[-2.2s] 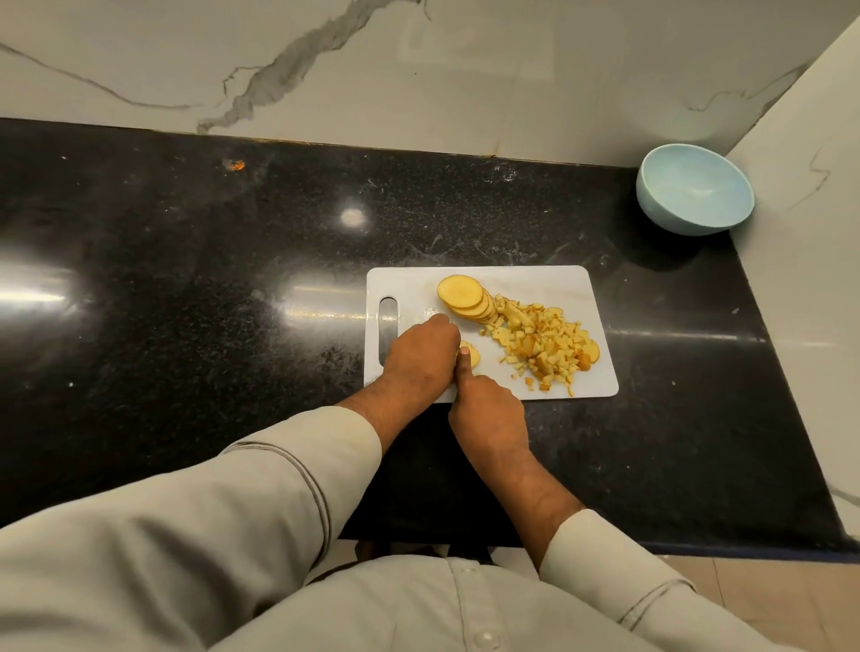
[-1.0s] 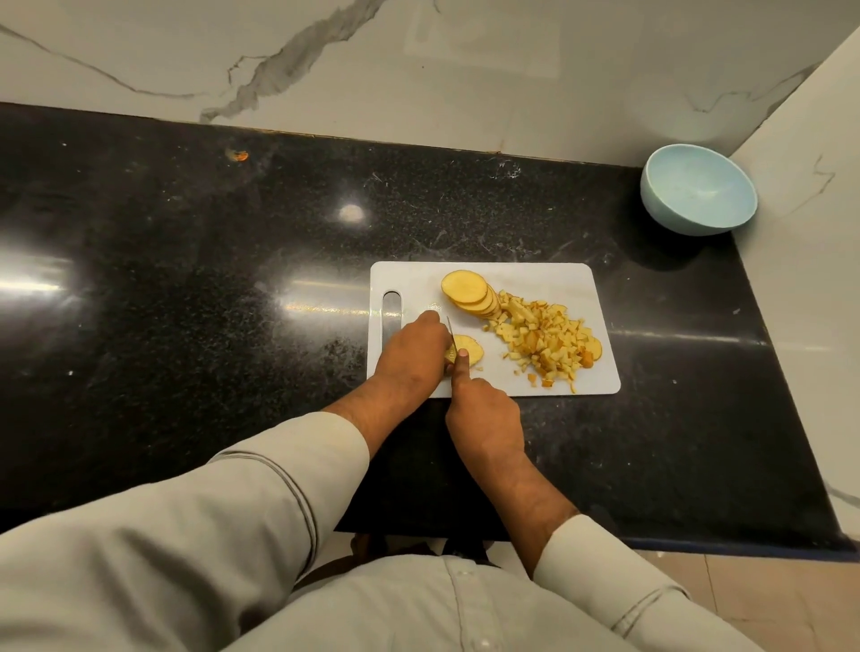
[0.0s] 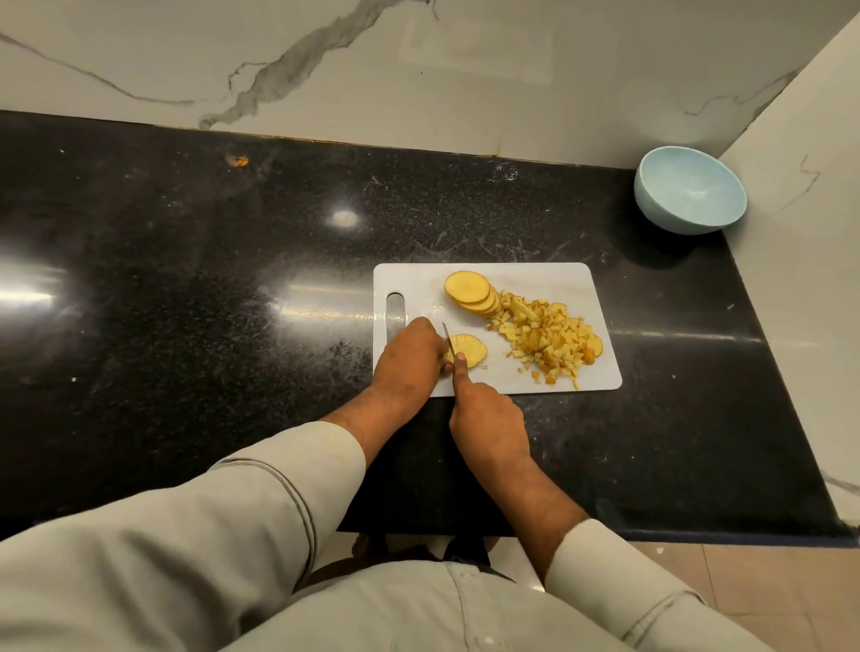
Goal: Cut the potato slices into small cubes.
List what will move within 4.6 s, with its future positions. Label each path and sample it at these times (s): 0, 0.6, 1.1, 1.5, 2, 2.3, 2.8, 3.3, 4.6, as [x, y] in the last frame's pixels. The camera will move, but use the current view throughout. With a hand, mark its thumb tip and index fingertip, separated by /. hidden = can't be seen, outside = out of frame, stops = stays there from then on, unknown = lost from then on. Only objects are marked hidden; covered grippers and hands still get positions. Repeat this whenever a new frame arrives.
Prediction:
small kitchen knife: [451, 350] [465, 388] [434, 365] [480, 353] [500, 353] [497, 351] [494, 347] [468, 343] [482, 345]
stack of potato slices: [472, 293] [472, 293] [472, 293] [472, 293] [485, 293] [490, 301] [466, 279] [454, 281] [445, 285]
round potato slice: [466, 351] [464, 351] [463, 352] [496, 347] hidden hidden hidden hidden hidden
round potato slice: [466, 286] [466, 286] [466, 286] [466, 286] hidden hidden hidden [446, 284] [449, 355]
left hand: [445, 356]/[435, 362] [445, 351]/[434, 352] [414, 349]/[434, 315] [434, 360]/[442, 350] [475, 304]/[481, 274] [486, 313]/[528, 253] [463, 289]/[468, 246] [446, 296]/[441, 241] [452, 376]/[446, 322]
right hand: [463, 396]/[462, 343] [480, 444]/[477, 384] [449, 410]/[443, 357] [494, 394]/[494, 344] [518, 394]/[510, 345] [518, 392]/[508, 345] [513, 387]/[508, 338] [487, 383]/[483, 333] [493, 388]/[499, 338]

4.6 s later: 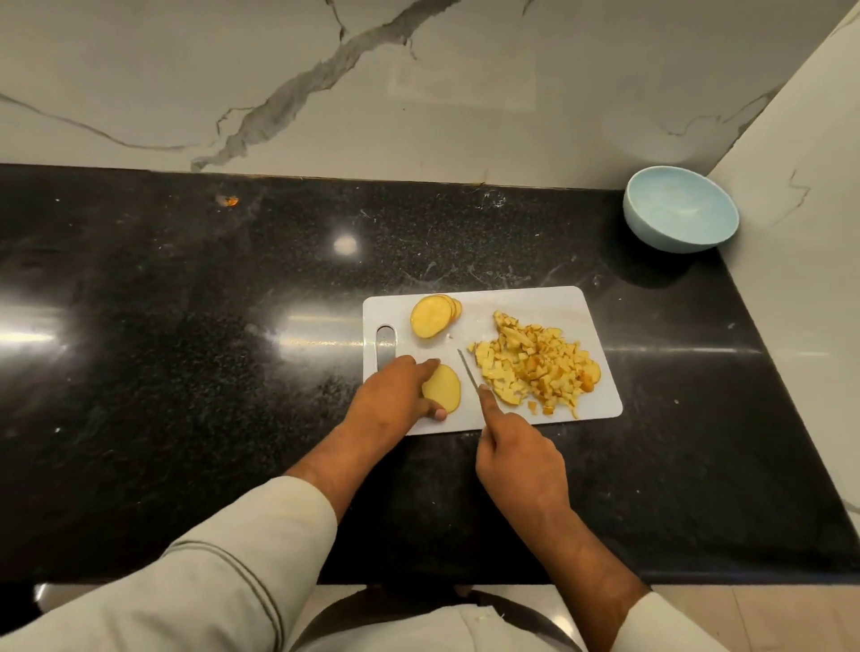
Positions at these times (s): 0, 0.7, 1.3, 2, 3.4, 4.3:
small kitchen knife: [472, 378] [451, 376] [452, 388] [467, 437] [456, 426] [434, 377]
left hand: [444, 410]/[436, 353] [445, 396]/[441, 363] [445, 394]/[440, 361] [444, 392]/[432, 369] [434, 369]/[426, 377] [425, 383]/[423, 386]
right hand: [485, 422]/[489, 370] [463, 419]/[461, 371] [462, 440]/[457, 383] [483, 499]/[484, 436] [468, 493]/[470, 429] [442, 434]/[445, 374]

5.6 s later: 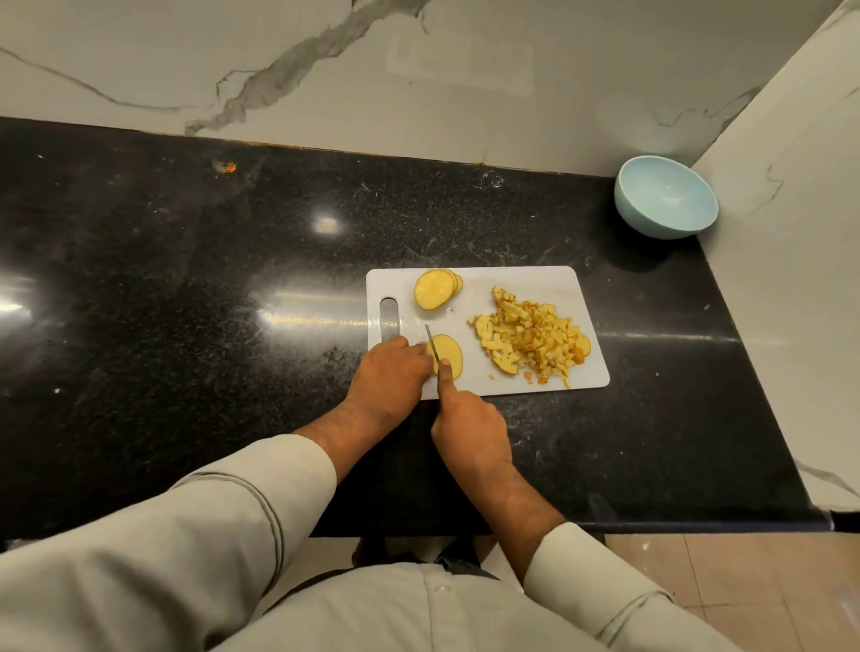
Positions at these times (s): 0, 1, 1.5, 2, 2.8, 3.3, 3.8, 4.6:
small kitchen knife: [435, 354] [474, 416] [486, 401] [491, 384] [489, 375] [475, 374] [475, 373] [465, 357]
left hand: [422, 361]/[427, 361] [420, 361]/[420, 357] [469, 375]/[454, 337] [474, 363]/[437, 335] [456, 383]/[440, 341] [450, 387]/[444, 332] [442, 386]/[431, 318] [456, 377]/[450, 348]
right hand: [447, 406]/[447, 349] [488, 473]/[494, 416] [499, 457]/[508, 405] [510, 432]/[511, 382] [503, 420]/[506, 373] [486, 427]/[487, 371] [487, 425]/[488, 371] [475, 411]/[478, 358]

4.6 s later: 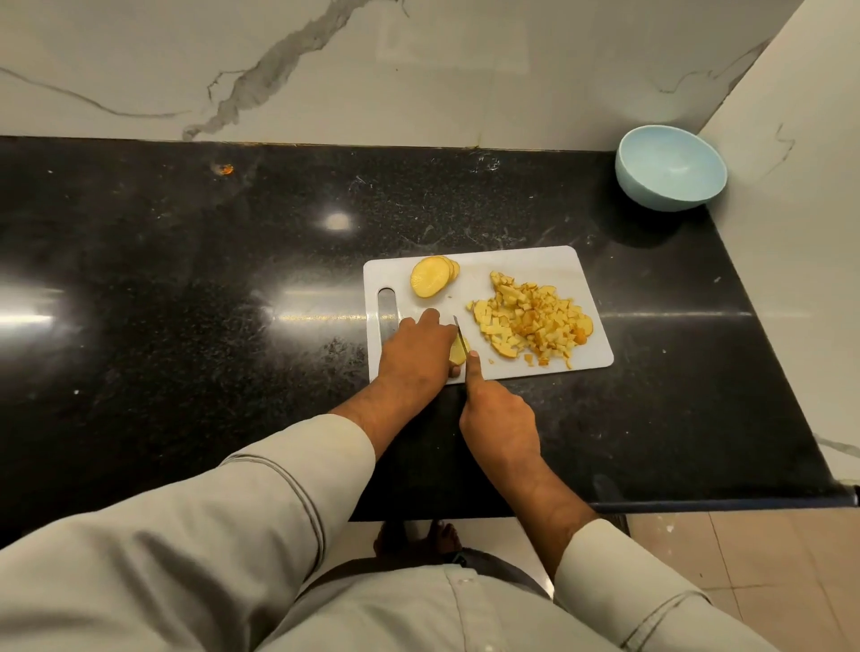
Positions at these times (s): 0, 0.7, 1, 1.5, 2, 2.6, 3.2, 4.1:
small kitchen knife: [464, 343] [471, 374] [487, 381] [456, 344] [460, 359] [451, 354] [450, 349] [442, 345]
left hand: [456, 363]/[449, 334] [458, 360]/[446, 337] [448, 361]/[442, 332] [450, 358]/[440, 341] [450, 355]/[442, 339] [442, 359]/[431, 344] [443, 353]/[432, 341] [425, 347]/[426, 357]
right hand: [476, 396]/[476, 344] [484, 432]/[485, 373] [498, 428]/[507, 375] [470, 391]/[471, 340] [472, 413]/[473, 355] [464, 405]/[464, 352] [464, 404]/[462, 348] [454, 401]/[456, 347]

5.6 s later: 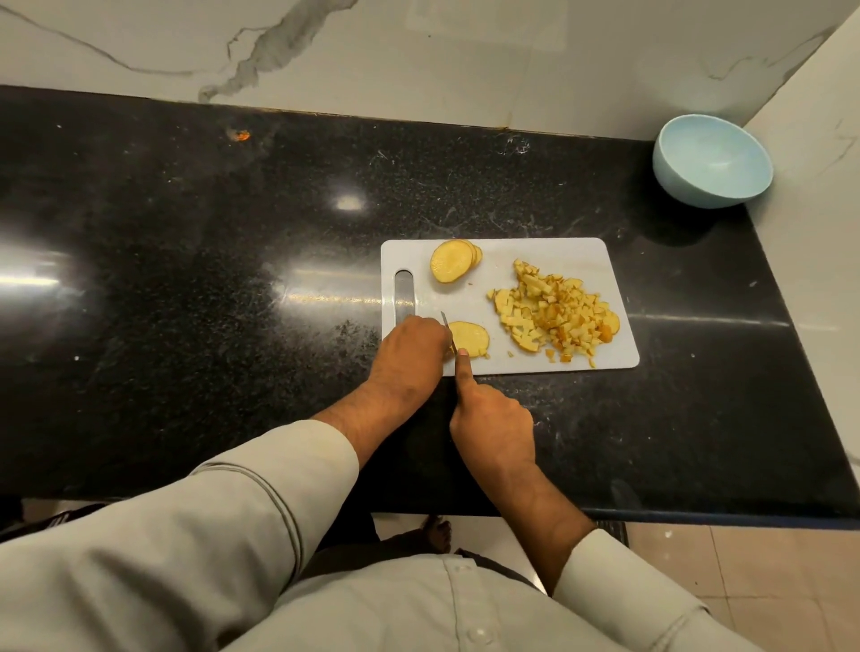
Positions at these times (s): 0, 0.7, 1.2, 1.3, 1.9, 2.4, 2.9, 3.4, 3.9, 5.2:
small kitchen knife: [451, 340] [476, 387] [448, 349] [455, 344] [475, 345] [479, 320] [478, 324] [487, 325] [462, 323] [472, 355]
round potato slice: [466, 339] [465, 341] [465, 340] [471, 337] [504, 335] hidden hidden hidden hidden hidden
round potato slice: [451, 261] [451, 261] [451, 261] [451, 261] [451, 261] [464, 253] [450, 316] [446, 325] stops
left hand: [437, 341]/[437, 349] [432, 342]/[443, 336] [422, 351]/[435, 291] [427, 350]/[438, 297] [446, 299]/[439, 294] [473, 266]/[456, 249] [468, 322]/[440, 300] [452, 355]/[445, 295] [456, 344]/[444, 307] [443, 332]/[429, 325]
right hand: [466, 396]/[466, 338] [494, 444]/[498, 387] [469, 395]/[460, 339] [476, 392]/[469, 336] [505, 388]/[493, 336] [507, 365]/[498, 312] [498, 369]/[496, 319] [493, 371]/[495, 321] [468, 367]/[475, 320] [484, 418]/[492, 351]

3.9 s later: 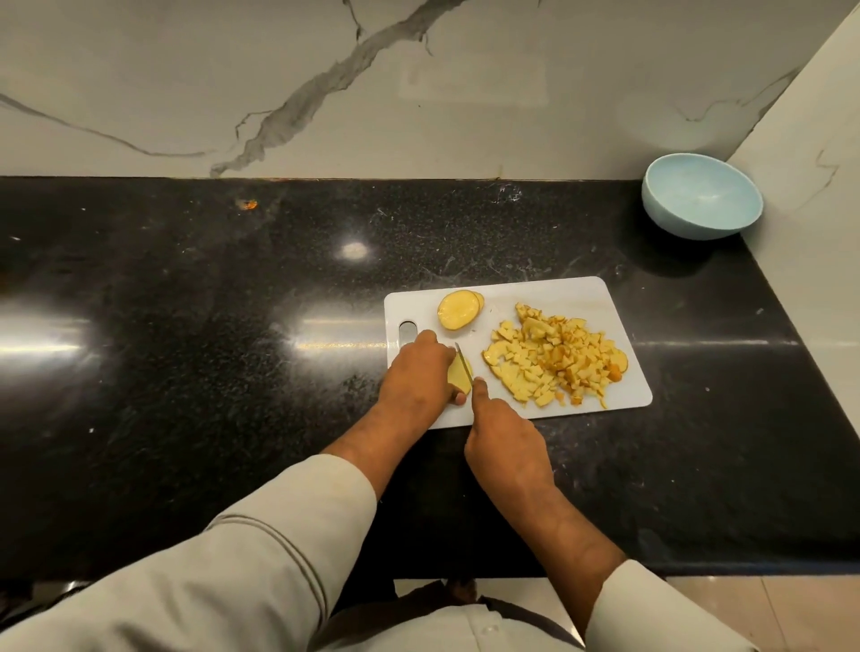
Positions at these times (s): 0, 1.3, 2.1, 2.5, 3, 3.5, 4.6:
small kitchen knife: [468, 371] [480, 405] [455, 380] [475, 426] [443, 367] [448, 387] [512, 397]
left hand: [463, 393]/[449, 356] [450, 382]/[436, 375] [441, 381]/[434, 376] [442, 384]/[428, 393] [436, 379]/[434, 384] [433, 380]/[430, 381] [485, 382]/[449, 353]
right hand: [477, 417]/[480, 367] [498, 469]/[499, 400] [470, 436]/[465, 375] [497, 490]/[492, 425] [455, 418]/[452, 362] [465, 453]/[462, 388] [523, 445]/[528, 394]

